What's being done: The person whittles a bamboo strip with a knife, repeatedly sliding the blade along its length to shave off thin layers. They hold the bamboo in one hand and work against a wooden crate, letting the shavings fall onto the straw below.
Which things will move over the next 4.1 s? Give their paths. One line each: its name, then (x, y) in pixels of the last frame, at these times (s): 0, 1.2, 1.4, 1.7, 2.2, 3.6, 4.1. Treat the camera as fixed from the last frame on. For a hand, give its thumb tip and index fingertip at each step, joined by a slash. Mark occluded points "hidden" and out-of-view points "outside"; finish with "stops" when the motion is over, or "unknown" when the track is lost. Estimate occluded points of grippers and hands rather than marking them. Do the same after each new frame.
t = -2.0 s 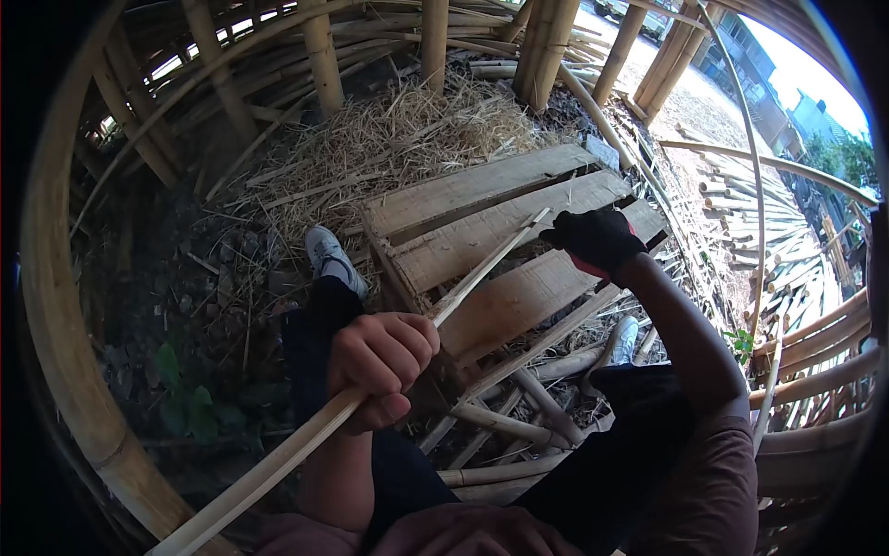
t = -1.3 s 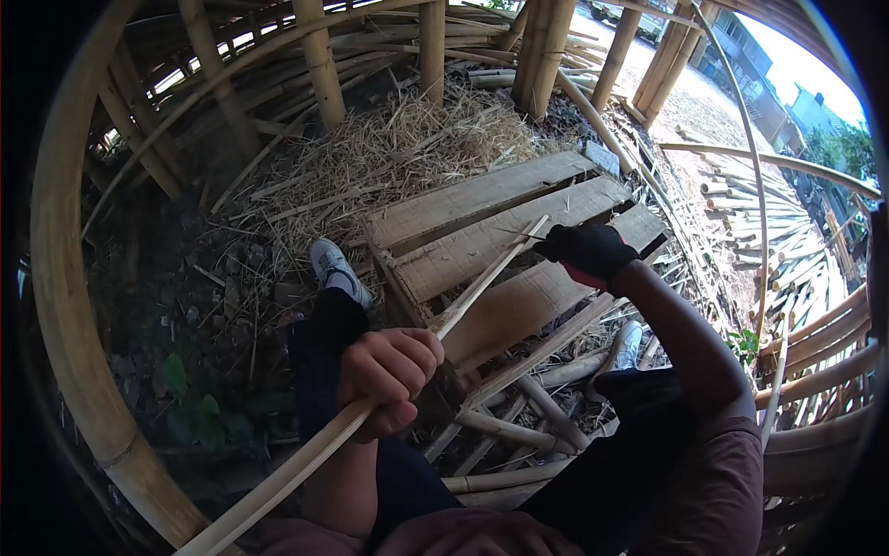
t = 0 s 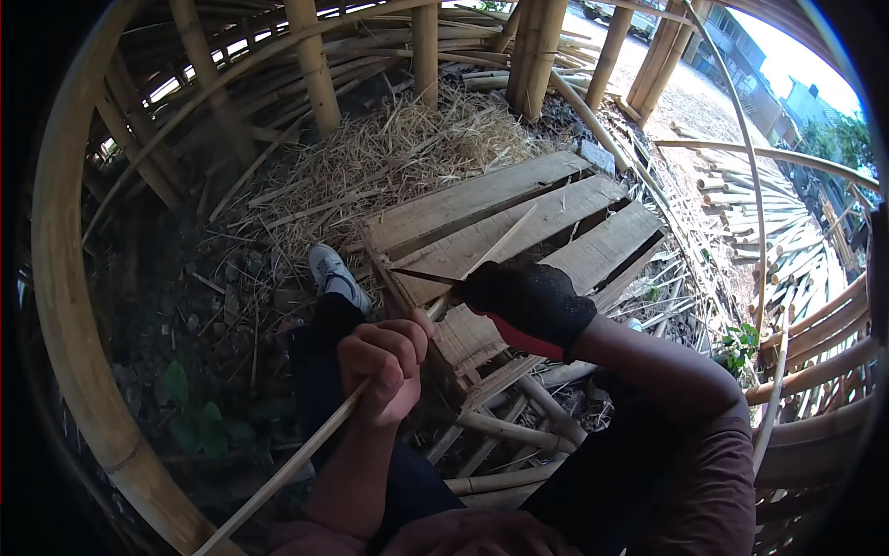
long thin bamboo strip: (364, 388) (371, 390) (371, 389) (375, 395) (377, 408) (364, 399) (379, 409)
small knife: (447, 281) (530, 248) (511, 264) (475, 285) (494, 273) (495, 255) (485, 261)
left hand: (403, 377)/(390, 387) (416, 384)/(391, 387) (422, 388)/(388, 386) (429, 394)/(396, 391) (441, 408)/(402, 401) (422, 406)/(384, 396) (442, 415)/(389, 403)
right hand: (482, 300)/(458, 291) (540, 250)/(547, 248) (516, 263)/(524, 252) (488, 270)/(491, 275) (509, 253)/(521, 252) (509, 246)/(529, 291) (486, 256)/(515, 290)

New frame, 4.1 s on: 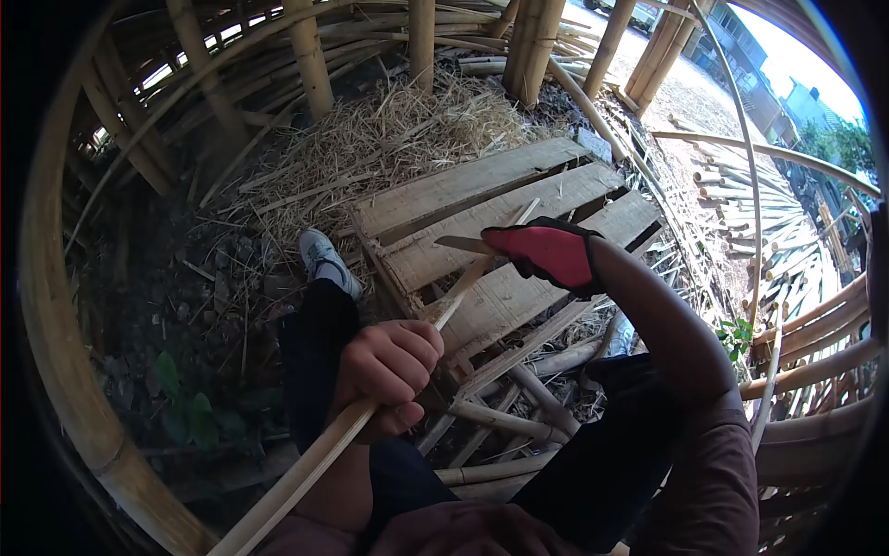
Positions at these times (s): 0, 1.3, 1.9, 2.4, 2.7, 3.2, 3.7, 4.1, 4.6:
long thin bamboo strip: (368, 404) (353, 395) (350, 397) (351, 395) (351, 398) (360, 398) (376, 401) stops
small knife: (481, 247) (501, 211) (504, 209) (503, 216) (508, 213) (492, 220) (476, 238) (495, 221) (446, 280)
left hand: (435, 412)/(380, 397) (390, 388)/(372, 396) (386, 386)/(370, 397) (389, 384)/(373, 396) (387, 391)/(369, 399) (403, 388)/(384, 394) (425, 392)/(398, 396) stops
right hand: (482, 242)/(511, 278) (517, 187)/(529, 225) (516, 190)/(528, 227) (523, 196)/(533, 232) (522, 203)/(532, 232) (513, 198)/(525, 235) (507, 209)/(520, 250) (505, 203)/(521, 244) (476, 241)/(499, 275)

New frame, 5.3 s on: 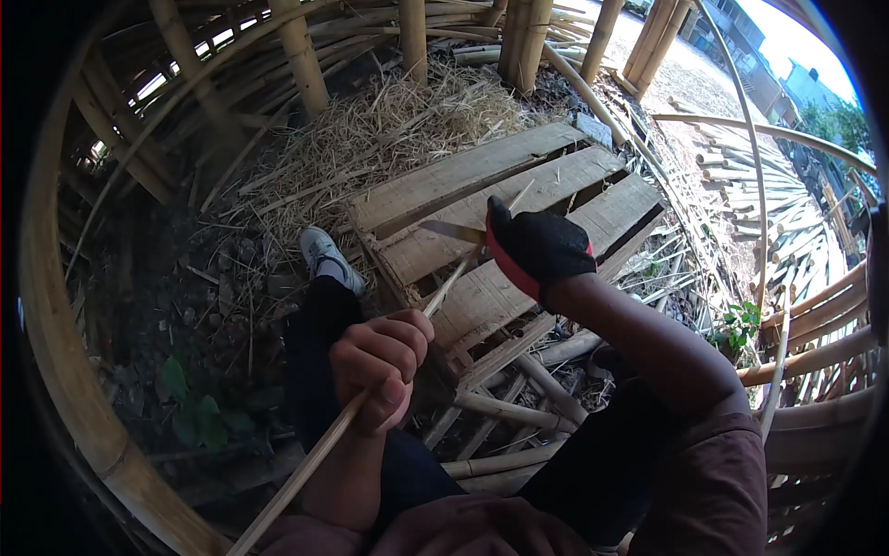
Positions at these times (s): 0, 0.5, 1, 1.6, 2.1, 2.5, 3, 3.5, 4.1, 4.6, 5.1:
long thin bamboo strip: (363, 396) (351, 390) (348, 390) (346, 387) (347, 391) (346, 392) (365, 395) (366, 393) (376, 404) (359, 384) (392, 346)
small knife: (474, 236) (504, 195) (483, 219) (479, 215) (494, 203) (493, 205) (460, 241) (476, 227) (470, 245) (462, 249) (458, 231)
left hand: (405, 389)/(378, 394) (400, 383)/(376, 385) (406, 392)/(368, 391) (384, 376)/(370, 384) (387, 380)/(372, 388) (385, 376)/(375, 384) (413, 386)/(388, 392) (411, 386)/(387, 392) (428, 395)/(398, 400) (401, 378)/(388, 386) (429, 342)/(368, 281)
right hand: (495, 204)/(521, 241) (515, 172)/(532, 210) (509, 186)/(530, 224) (505, 185)/(523, 225) (509, 176)/(528, 217) (506, 184)/(525, 225) (484, 203)/(511, 246) (489, 204)/(516, 247) (481, 230)/(503, 248) (469, 233)/(485, 252) (470, 211)/(464, 213)

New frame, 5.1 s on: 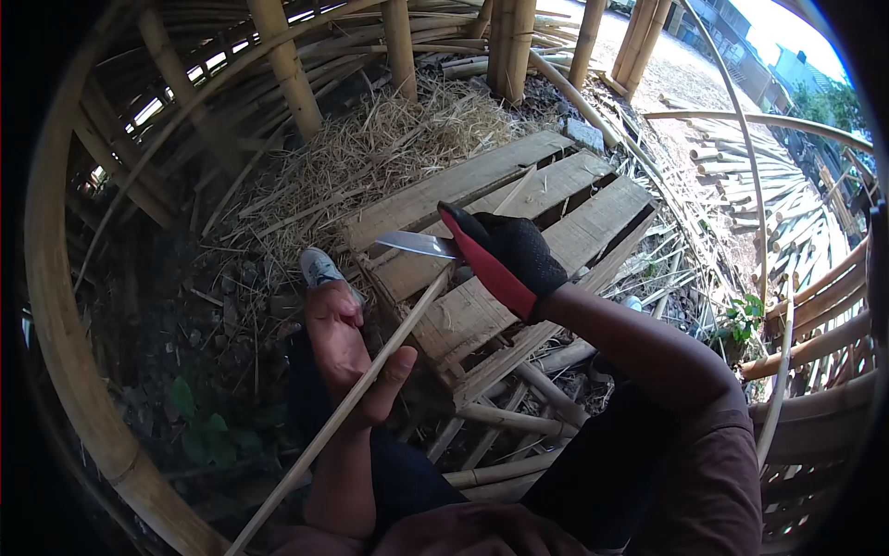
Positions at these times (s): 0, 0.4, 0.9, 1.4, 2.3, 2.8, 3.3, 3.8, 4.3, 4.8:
long thin bamboo strip: (381, 360) (400, 371) (397, 373) (400, 374) (407, 373) (396, 370) (351, 362) (351, 366) (347, 364) (339, 365)
small knife: (442, 247) (452, 245) (466, 242) (456, 292) (475, 273) (509, 224) (468, 272) (567, 228) (562, 225) (431, 267)
left hand: (412, 355)/(354, 299) (413, 329)/(451, 325) (407, 327)/(446, 332) (408, 332)/(440, 341) (413, 333)/(442, 349) (415, 305)/(444, 315) (376, 282)/(403, 289) (378, 288)/(406, 294) (376, 285)/(401, 295) (370, 287)/(393, 293)
right hand: (450, 227)/(448, 229) (463, 238)/(458, 211) (483, 259)/(487, 240) (481, 310)/(484, 293) (500, 276)/(499, 264) (516, 233)/(529, 232) (523, 276)/(486, 259) (595, 257)/(571, 233) (584, 251)/(563, 226) (474, 282)/(448, 266)

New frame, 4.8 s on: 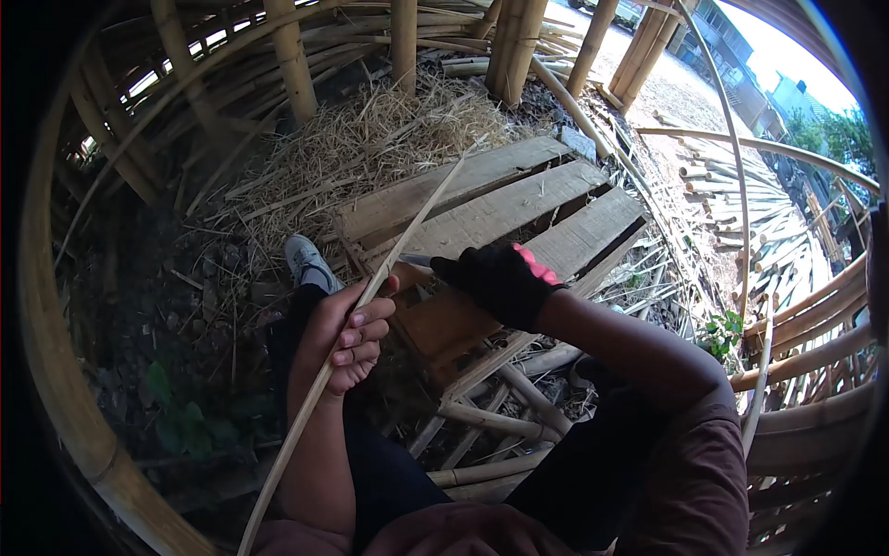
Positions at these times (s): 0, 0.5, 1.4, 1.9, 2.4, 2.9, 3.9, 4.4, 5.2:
long thin bamboo strip: (332, 359) (350, 355) (336, 357) (336, 358) (340, 351) (367, 360) (403, 364) (408, 380) (396, 371)
small knife: (428, 263) (608, 187) (454, 256) (499, 201) (583, 187) (660, 209) (462, 277) (487, 249) (462, 267)
left hand: (368, 279)/(393, 286) (381, 282)/(407, 292) (372, 286)/(398, 291) (368, 285)/(395, 290) (367, 285)/(394, 289) (393, 296)/(425, 306) (423, 305)/(444, 330) (435, 315)/(447, 344) (417, 309)/(438, 330)
right hand: (470, 280)/(445, 262) (614, 205)/(609, 189) (508, 259)/(477, 240) (538, 222)/(514, 198) (588, 199)/(585, 186) (654, 221)/(656, 221) (491, 299)/(467, 284) (512, 269)/(496, 259) (494, 269)/(478, 265)

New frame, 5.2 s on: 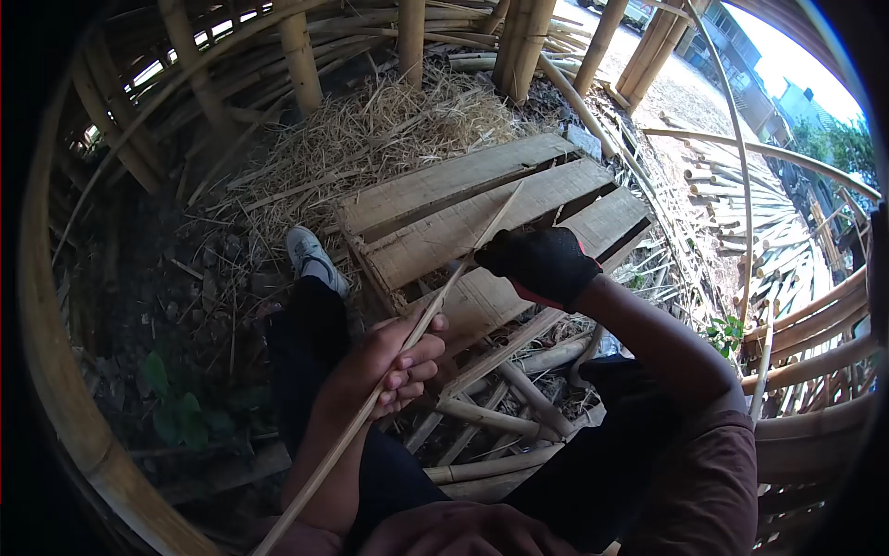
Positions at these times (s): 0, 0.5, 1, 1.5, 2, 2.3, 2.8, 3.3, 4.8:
long thin bamboo strip: (396, 367) (395, 370) (401, 376) (395, 384) (394, 385) (398, 381) (392, 385) (394, 384) (397, 373)
small knife: (465, 263) (490, 245) (473, 264) (506, 229) (510, 226) (482, 255) (499, 231) (504, 229) (475, 227)
right hand: (497, 266)/(481, 262) (509, 251)/(491, 247) (498, 265)/(498, 258) (522, 240)/(519, 238) (523, 232)/(530, 230) (507, 251)/(515, 247) (518, 231)/(523, 227) (526, 221)/(535, 222) (499, 249)/(500, 236)

